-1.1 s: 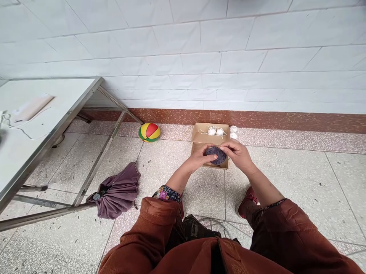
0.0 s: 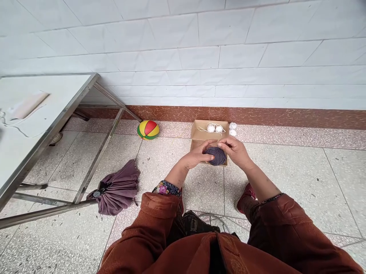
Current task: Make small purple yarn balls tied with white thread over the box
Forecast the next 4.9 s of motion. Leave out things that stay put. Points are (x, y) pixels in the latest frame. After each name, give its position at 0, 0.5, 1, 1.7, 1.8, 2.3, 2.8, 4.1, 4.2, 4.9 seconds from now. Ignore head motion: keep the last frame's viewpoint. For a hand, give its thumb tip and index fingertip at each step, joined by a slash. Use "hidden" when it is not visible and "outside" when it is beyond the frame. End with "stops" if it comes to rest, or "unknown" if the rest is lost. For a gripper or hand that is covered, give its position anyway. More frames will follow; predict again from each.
large purple yarn ball: (216, 156) (207, 144) (207, 139) (207, 142) (207, 144) (216, 151) (218, 145) (215, 151) (215, 150) (209, 139)
left hand: (215, 158)/(218, 142) (211, 150)/(208, 140) (207, 140)/(207, 135) (207, 143)/(206, 136) (210, 146)/(206, 137) (214, 152)/(217, 140) (210, 145)/(216, 139) (218, 154)/(216, 139) (221, 156)/(215, 138) (206, 139)/(208, 135)
right hand: (219, 143)/(218, 146) (215, 149)/(214, 152) (215, 150)/(215, 153) (212, 155)/(213, 158) (212, 156)/(211, 158) (221, 141)/(220, 144) (222, 143)/(220, 144) (220, 142)/(219, 146) (219, 142)/(220, 146) (214, 149)/(211, 151)

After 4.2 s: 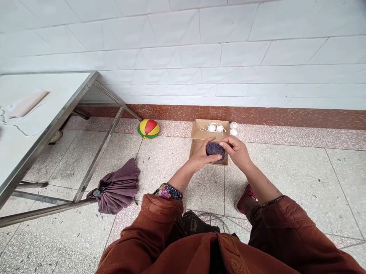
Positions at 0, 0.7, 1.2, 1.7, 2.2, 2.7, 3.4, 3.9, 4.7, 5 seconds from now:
large purple yarn ball: (216, 151) (209, 139) (216, 153) (204, 140) (215, 148) (211, 152) (211, 151) (206, 141) (207, 144) (218, 156)
small purple yarn bundle: hidden hidden hidden (220, 162) hidden hidden hidden (205, 158) (210, 158) (211, 159)
left hand: (222, 157)/(216, 138) (207, 139)/(209, 135) (216, 153)/(217, 142) (210, 144)/(204, 134) (214, 151)/(216, 138) (214, 158)/(214, 143) (215, 156)/(213, 144) (212, 143)/(206, 135) (213, 150)/(208, 135) (216, 160)/(221, 141)
right hand: (220, 142)/(221, 146) (214, 149)/(212, 151) (221, 141)/(219, 145) (215, 152)/(215, 156) (219, 145)/(218, 149) (219, 143)/(218, 147) (218, 145)/(219, 149) (214, 152)/(214, 156) (216, 152)/(214, 153) (221, 144)/(220, 148)

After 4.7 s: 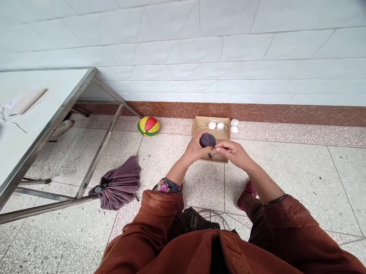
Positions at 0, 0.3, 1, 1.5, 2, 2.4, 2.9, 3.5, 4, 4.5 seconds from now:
large purple yarn ball: (208, 142) (218, 153) (209, 141) (216, 153) (211, 139) (208, 140) (213, 142) (216, 156) (208, 138) (212, 139)
small purple yarn bundle: (210, 156) (211, 157) (212, 158) (213, 159) (213, 159) (213, 158) (221, 159) (219, 159) (217, 159) (214, 157)
left hand: (213, 148)/(208, 133) (217, 158)/(222, 139) (214, 142)/(211, 135) (217, 156)/(220, 138) (210, 142)/(212, 133) (214, 145)/(208, 135) (209, 145)/(215, 135) (220, 157)/(222, 144) (212, 143)/(209, 131) (209, 141)/(215, 133)
right hand: (216, 149)/(214, 151) (221, 141)/(220, 146) (215, 150)/(216, 153) (222, 142)/(222, 144) (218, 144)/(217, 148) (217, 147)/(216, 150) (220, 141)/(219, 146) (223, 140)/(223, 144) (218, 147)/(217, 150) (221, 142)/(221, 146)

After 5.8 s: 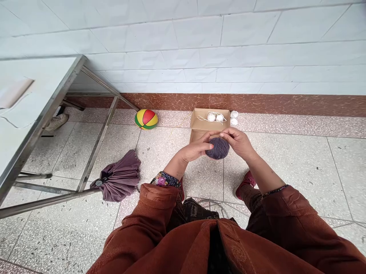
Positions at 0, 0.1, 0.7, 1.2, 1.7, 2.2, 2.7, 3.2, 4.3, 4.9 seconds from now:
large purple yarn ball: (217, 148) (216, 143) (219, 147) (212, 143) (208, 129) (218, 141) (215, 147) (207, 133) (212, 138) (201, 122)
small purple yarn bundle: hidden hidden hidden (220, 151) (213, 147) (213, 148) (214, 149) (215, 150) (218, 160) (226, 163)
left hand: (214, 146)/(221, 134) (211, 141)/(218, 130) (216, 148)/(220, 132) (216, 146)/(215, 134) (209, 133)/(209, 124) (213, 142)/(219, 128) (217, 148)/(219, 135) (212, 134)/(208, 126) (217, 136)/(217, 130) (196, 118)/(203, 116)

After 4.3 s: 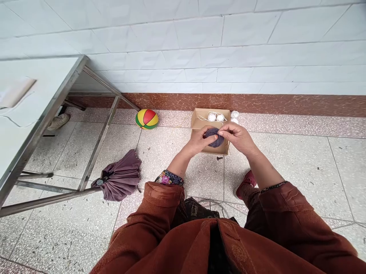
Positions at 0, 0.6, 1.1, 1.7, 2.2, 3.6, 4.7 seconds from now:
large purple yarn ball: (213, 137) (202, 121) (217, 142) (212, 139) (218, 145) (213, 146) (205, 143)
small purple yarn bundle: (219, 158) (227, 162) (222, 164) (231, 161) hidden hidden hidden
left hand: (218, 135)/(218, 129) (197, 117)/(204, 115) (213, 142)/(219, 126) (217, 140)/(214, 124) (214, 142)/(223, 126) (218, 144)/(220, 137) (201, 138)/(215, 132)

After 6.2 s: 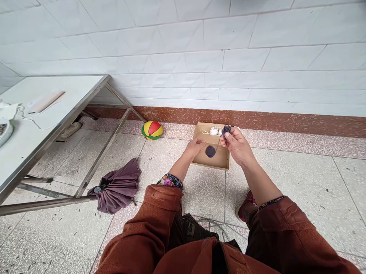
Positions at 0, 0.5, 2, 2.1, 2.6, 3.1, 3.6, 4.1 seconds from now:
small purple yarn bundle: (226, 131) (213, 149) (221, 147) (219, 148) (200, 143) (200, 171) (205, 179) (193, 184)
left hand: (208, 143)/(205, 140) (214, 148)/(213, 147) (219, 144)/(216, 146) (217, 145)/(215, 146) (201, 145)/(199, 145) (201, 170)/(199, 168) (200, 185)/(197, 180) (199, 186)/(194, 180)
right hand: (224, 133)/(224, 134) (212, 152)/(213, 149) (224, 146)/(225, 149) (222, 147)/(224, 150) (205, 153)/(207, 151) (200, 165)/(200, 168) (205, 181)/(206, 184) (207, 191)/(205, 192)

